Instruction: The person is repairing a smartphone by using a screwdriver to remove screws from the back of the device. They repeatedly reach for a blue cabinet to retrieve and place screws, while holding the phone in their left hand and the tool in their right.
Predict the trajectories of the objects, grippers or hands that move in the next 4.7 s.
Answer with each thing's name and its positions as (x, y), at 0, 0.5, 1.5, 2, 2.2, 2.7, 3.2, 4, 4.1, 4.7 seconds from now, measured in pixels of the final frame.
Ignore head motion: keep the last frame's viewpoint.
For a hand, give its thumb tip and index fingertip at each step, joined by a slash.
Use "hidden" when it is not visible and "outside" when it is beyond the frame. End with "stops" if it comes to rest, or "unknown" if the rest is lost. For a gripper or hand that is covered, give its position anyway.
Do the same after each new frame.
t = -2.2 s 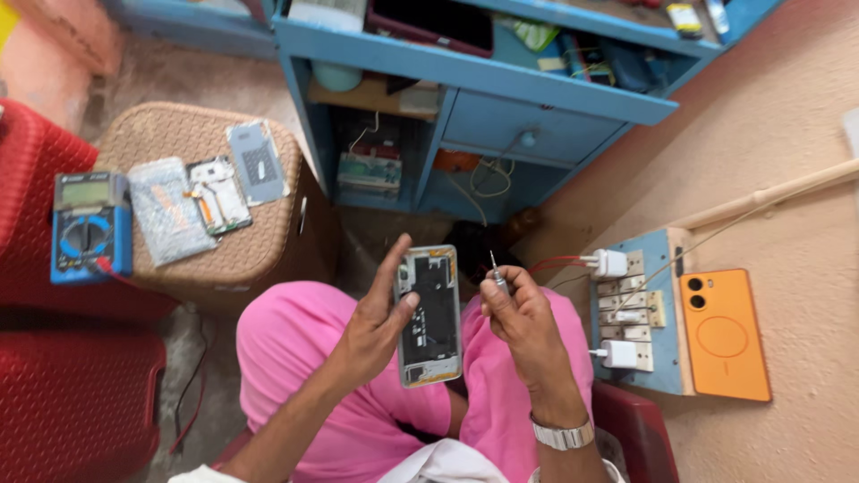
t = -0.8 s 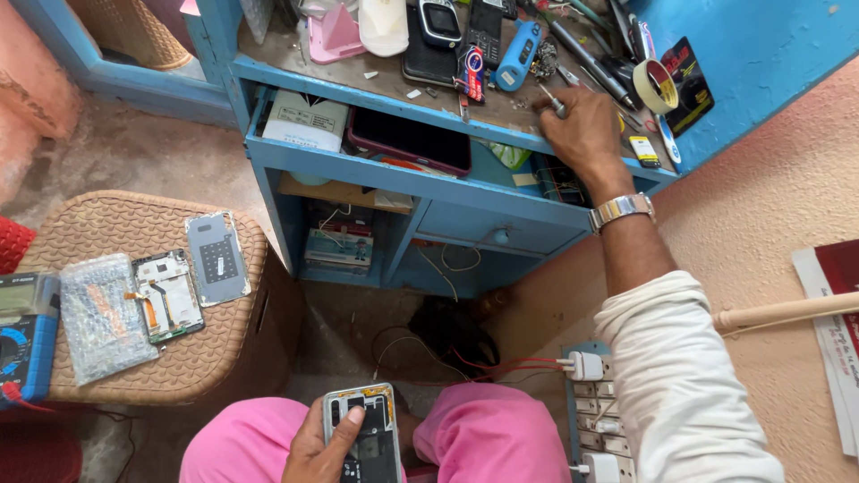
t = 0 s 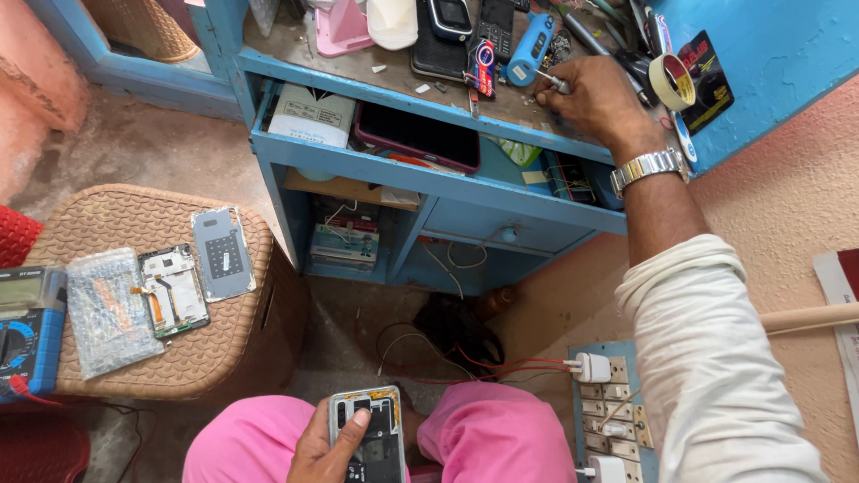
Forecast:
opened smartphone without back cover: (369, 449) (371, 455) (381, 464) (376, 453) stops
small precision screwdriver: (561, 85) (600, 88) (609, 124) (582, 93) (588, 92) (576, 93) (582, 91) (598, 98) stops
left hand: (361, 414)/(367, 398) (360, 418)/(345, 381) (384, 419)/(394, 397) (374, 421)/(383, 399) (374, 423)/(382, 402) stops
right hand: (541, 98)/(542, 91) (580, 84)/(581, 98) (584, 124)/(587, 129) (570, 101)/(567, 95) (572, 97)/(567, 91) (565, 106)/(559, 95) (568, 100)/(563, 91) (585, 110)/(574, 101) (578, 113)/(568, 102) (583, 100)/(572, 93)

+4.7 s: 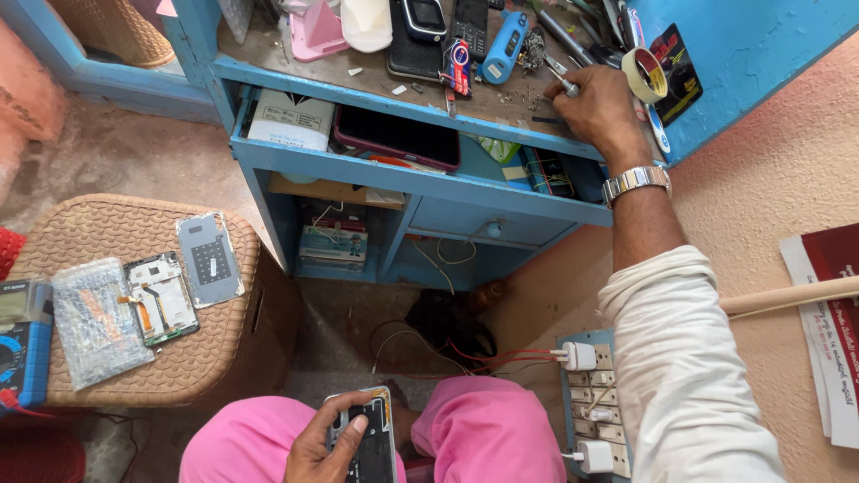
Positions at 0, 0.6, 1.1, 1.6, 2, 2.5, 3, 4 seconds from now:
small precision screwdriver: (569, 87) (573, 88) (576, 93) (571, 101) (564, 102) (566, 97) (560, 95) (574, 166)
right hand: (557, 93)/(547, 87) (560, 99)/(553, 90) (565, 105)/(555, 99) (556, 109)/(546, 101) (553, 112)/(542, 102) (550, 108)/(547, 100) (540, 107)/(541, 96) (546, 166)/(547, 175)

